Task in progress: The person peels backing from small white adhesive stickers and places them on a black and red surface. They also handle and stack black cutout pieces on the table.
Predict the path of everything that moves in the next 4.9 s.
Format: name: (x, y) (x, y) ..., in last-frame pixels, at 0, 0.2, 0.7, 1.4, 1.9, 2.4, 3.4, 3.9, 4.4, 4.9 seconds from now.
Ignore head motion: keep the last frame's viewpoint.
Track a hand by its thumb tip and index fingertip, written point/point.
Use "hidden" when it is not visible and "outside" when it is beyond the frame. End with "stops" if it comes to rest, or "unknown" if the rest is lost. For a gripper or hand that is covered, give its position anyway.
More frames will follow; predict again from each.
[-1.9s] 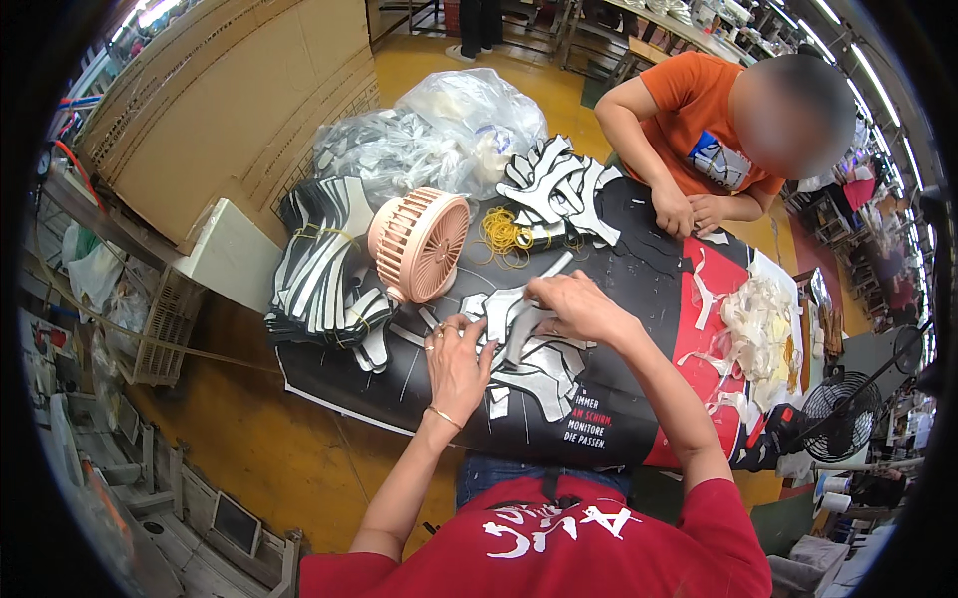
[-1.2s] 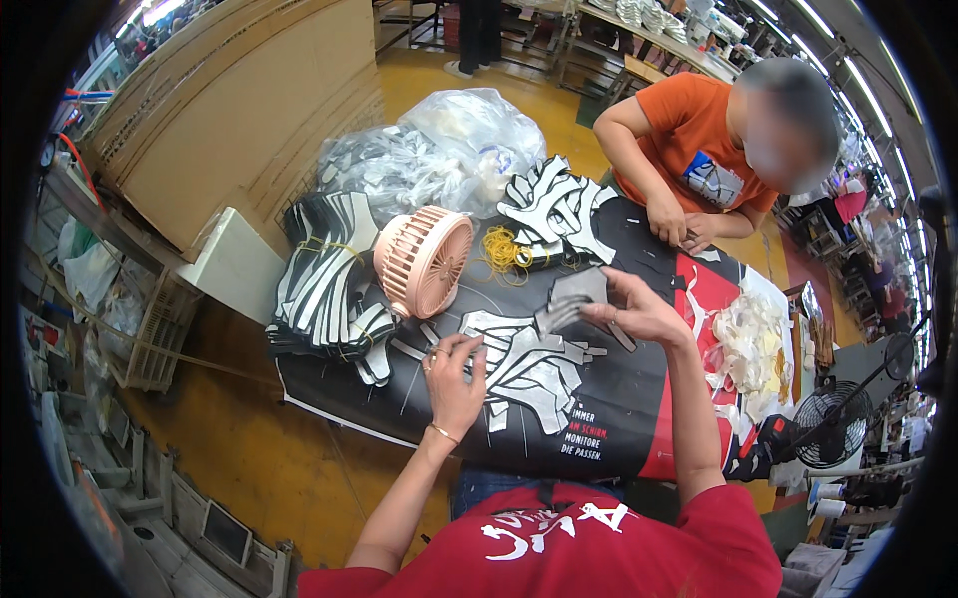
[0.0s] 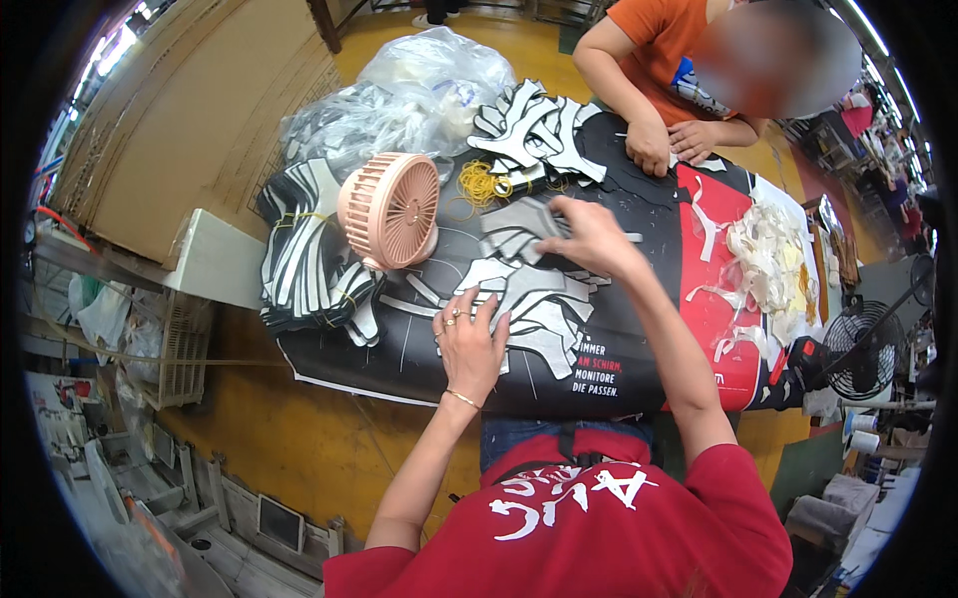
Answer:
stack of black and white curved cutouts: (536, 321) (536, 321) (540, 323) (544, 326) (525, 334) (414, 354) (471, 414) (453, 360) (458, 350) (469, 352)
fanned bunch of black and white cutouts: (521, 232) (625, 256) (662, 293) stops
small bunch of black and white cutouts: (501, 275) (501, 275) (501, 275) (501, 275) (501, 275) (501, 275) (501, 275) (496, 275) (521, 264) (544, 266)
left hand: (505, 317)/(493, 299) (507, 318)/(491, 298) (540, 358)/(522, 285) (539, 347)/(530, 303) (512, 330)/(506, 292) (449, 353)/(443, 314) (533, 442)/(525, 394) (482, 350)/(479, 330) (491, 342)/(485, 320) (500, 340)/(498, 335)
right hand: (541, 252)/(553, 216) (631, 273)/(646, 245) (551, 295)/(560, 274) (556, 326)/(569, 298) (558, 373)/(574, 311) (538, 344)/(548, 318) (485, 413)/(473, 380) (511, 306)/(531, 270) (534, 287)/(553, 256) (566, 292)/(585, 249)

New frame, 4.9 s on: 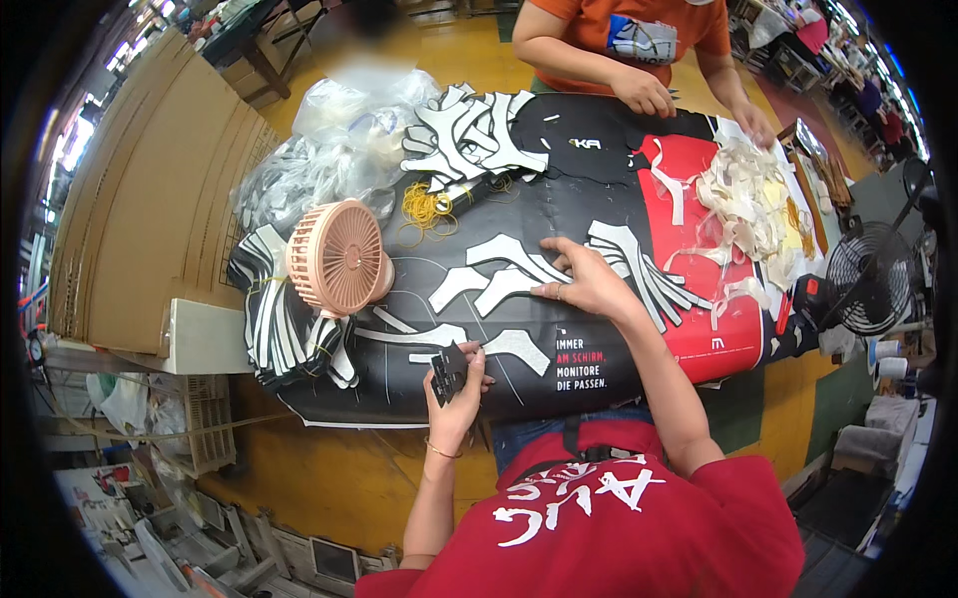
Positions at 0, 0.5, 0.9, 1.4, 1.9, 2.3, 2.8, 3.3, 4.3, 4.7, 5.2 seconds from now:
stack of black and white curved cutouts: (449, 372) (455, 375) (456, 375) (466, 382) (468, 378) (468, 380) (417, 379) (428, 393) (413, 419) (445, 420) (470, 405)
small bunch of black and white cutouts: (506, 271) (491, 290) (504, 254) (501, 300) (499, 302) (468, 292) (468, 289) (429, 376) hidden hidden hidden
pair of black and white curved cutouts: (422, 333) (422, 333) (422, 333) (422, 333) (422, 333) (422, 333) (422, 333) (422, 333) (422, 333) (441, 335) (465, 398)
left hand: (479, 354)/(479, 348) (484, 356)/(481, 350) (484, 358)/(481, 349) (488, 363)/(483, 354) (489, 359)/(483, 349) (490, 361)/(484, 350) (445, 386)/(460, 340) (441, 408)/(455, 349) (446, 389)/(427, 389) (461, 393)/(437, 391) (477, 386)/(470, 368)
right hand: (534, 291)/(547, 242) (530, 292)/(536, 276) (551, 274)/(553, 261) (549, 324)/(550, 302) (525, 318)/(539, 294) (494, 303)/(506, 279) (490, 327)/(498, 281) (460, 399)/(467, 366) (484, 353)/(496, 316) (477, 354)/(482, 318) (518, 391)/(506, 351)

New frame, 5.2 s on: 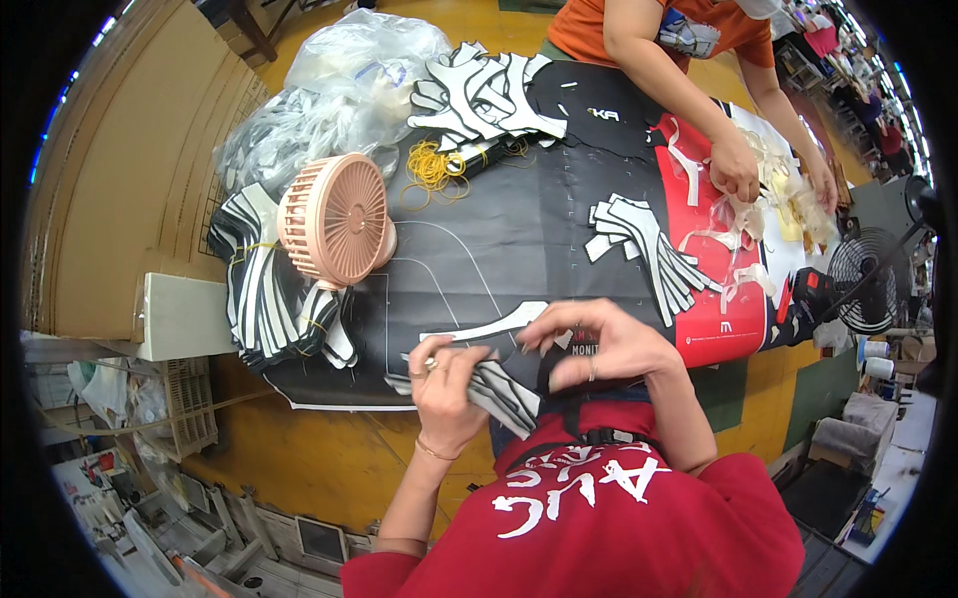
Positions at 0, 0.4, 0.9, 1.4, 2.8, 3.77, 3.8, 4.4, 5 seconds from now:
stack of black and white curved cutouts: (482, 386) (479, 391) (468, 417) (450, 441) (534, 341) (581, 334) (581, 335) (527, 334) (525, 335)
fanned bunch of black and white cutouts: (648, 250) (648, 250) (648, 250) (648, 250) (613, 244) (583, 328) (583, 328) hidden hidden
left hand: (489, 364)/(483, 346) (506, 372)/(490, 358) (521, 396)/(476, 387) (475, 386)/(434, 388) (571, 325)/(558, 312) (616, 350)/(589, 282) (613, 351)/(589, 284) (553, 318)/(532, 289) (551, 321)/(533, 298)
right hand: (538, 371)/(523, 327) (543, 339)/(550, 294) (547, 382)/(538, 348) (522, 374)/(520, 350) (613, 257)/(636, 233) (606, 349)/(609, 257) (601, 355)/(609, 255) (607, 276)/(622, 251) (611, 299)/(608, 268)

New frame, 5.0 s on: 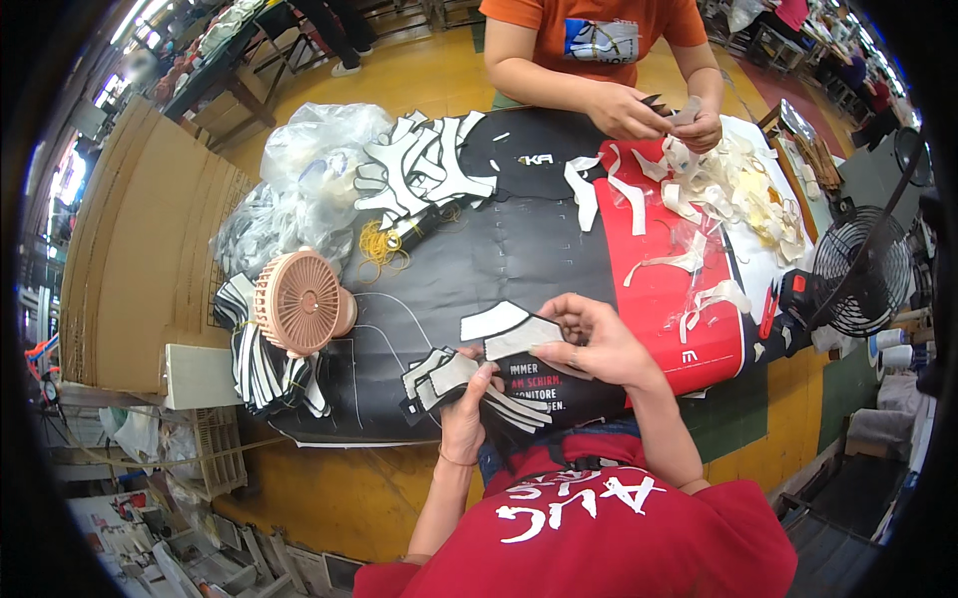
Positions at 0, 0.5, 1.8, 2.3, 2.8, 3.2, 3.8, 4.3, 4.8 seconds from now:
stack of black and white curved cutouts: (467, 386) (477, 372) (505, 374) (506, 375) (507, 378) (504, 378) (529, 379) (577, 362) (602, 398)
long white curved backing strip: (681, 262) (681, 262) (681, 262) (681, 262) (659, 269) (594, 265) stops
left hand: (487, 372)/(476, 350) (467, 372)/(467, 342) (518, 361)/(495, 319) (519, 364)/(496, 320) (522, 362)/(502, 321) (509, 363)/(487, 321) (574, 368)/(554, 338) (595, 368)/(555, 290) (586, 482)/(652, 425)
right hand: (536, 349)/(537, 318) (530, 355)/(534, 346) (690, 318)/(697, 303) (691, 298)/(700, 285) (649, 307)/(662, 293) (623, 303)/(631, 278) (693, 277)/(685, 273) (583, 374)/(602, 328) (630, 397)/(614, 344)

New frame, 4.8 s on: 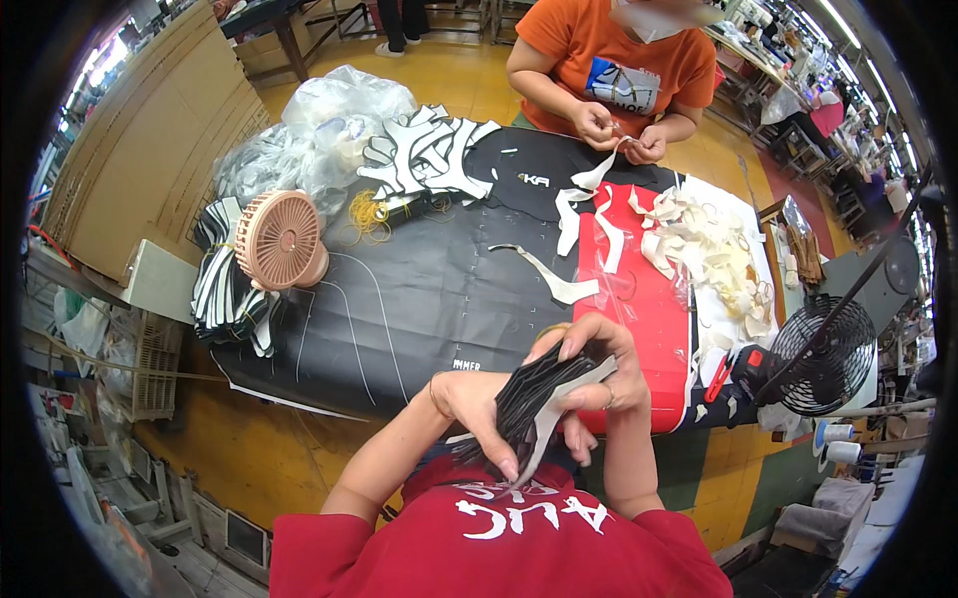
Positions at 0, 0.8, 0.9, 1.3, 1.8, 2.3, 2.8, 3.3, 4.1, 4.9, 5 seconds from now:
stack of black and white curved cutouts: (536, 401) (515, 416) (523, 427) (521, 428) (497, 385) (489, 387) (506, 425) (443, 334) (543, 409) (484, 396) (460, 390)
left hand: (501, 481)/(579, 442) (534, 465)/(552, 437) (538, 468)/(551, 445) (527, 491)/(543, 447) (537, 415)/(533, 375) (521, 432)/(517, 401) (487, 421)/(488, 417) (501, 395)/(501, 388) (522, 453)/(518, 438) (342, 405)/(376, 396) (356, 417)/(364, 363)
right hand: (563, 406)/(559, 350) (560, 384)/(522, 323) (555, 394)/(512, 337) (563, 366)/(532, 335) (561, 420)/(558, 322) (543, 447)/(530, 353) (549, 475)/(491, 342) (491, 494)/(476, 477) (485, 500)/(429, 435) (479, 388)/(491, 310) (443, 385)/(453, 301)

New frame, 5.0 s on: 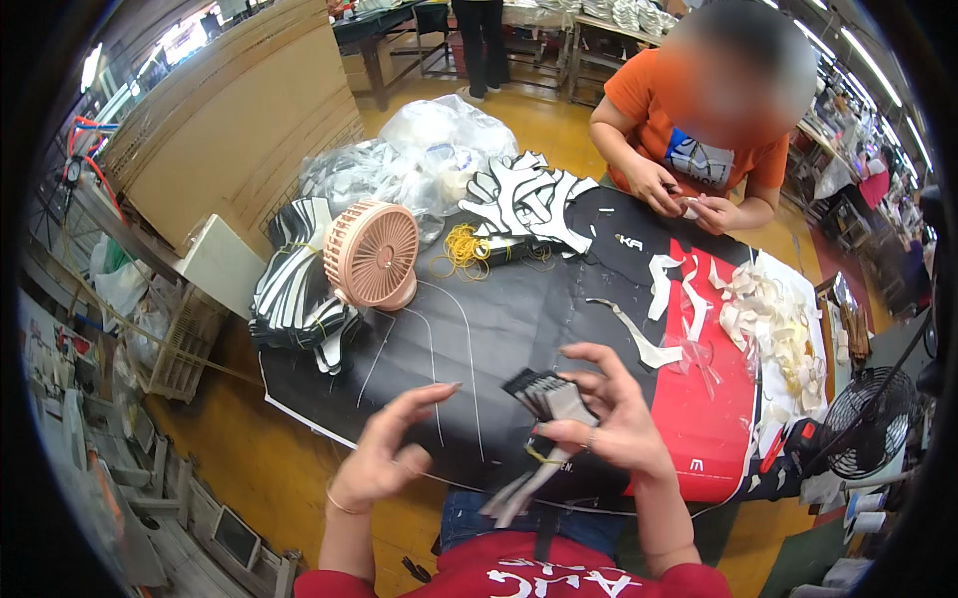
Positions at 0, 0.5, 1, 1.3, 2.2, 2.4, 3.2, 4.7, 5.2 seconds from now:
stack of black and white curved cutouts: (548, 441) (432, 359) stops
small banded bundle of black and white pieces: (504, 247) (504, 247) (504, 247) (504, 247) (504, 247) (504, 247) (569, 325) (515, 378) (511, 382)
banded bundle of black pieces: hidden (536, 246) (536, 246) (536, 246) (536, 246) (536, 246) (548, 335) (428, 338) (428, 343)
left hand: (442, 456)/(452, 400) (403, 387)/(383, 354) (499, 386)/(492, 341) (491, 227)/(466, 216) (522, 173)/(499, 173) (524, 192)/(488, 167) (550, 342)/(562, 303) (423, 351)/(419, 372) (419, 359)/(420, 377)
right hand: (541, 434)/(558, 350) (542, 344)/(553, 321) (542, 231)/(563, 205) (554, 198)/(579, 194) (548, 191)/(568, 194) (542, 209)/(563, 194) (570, 330)/(568, 320) (536, 352)/(530, 350) (533, 357)/(520, 352)

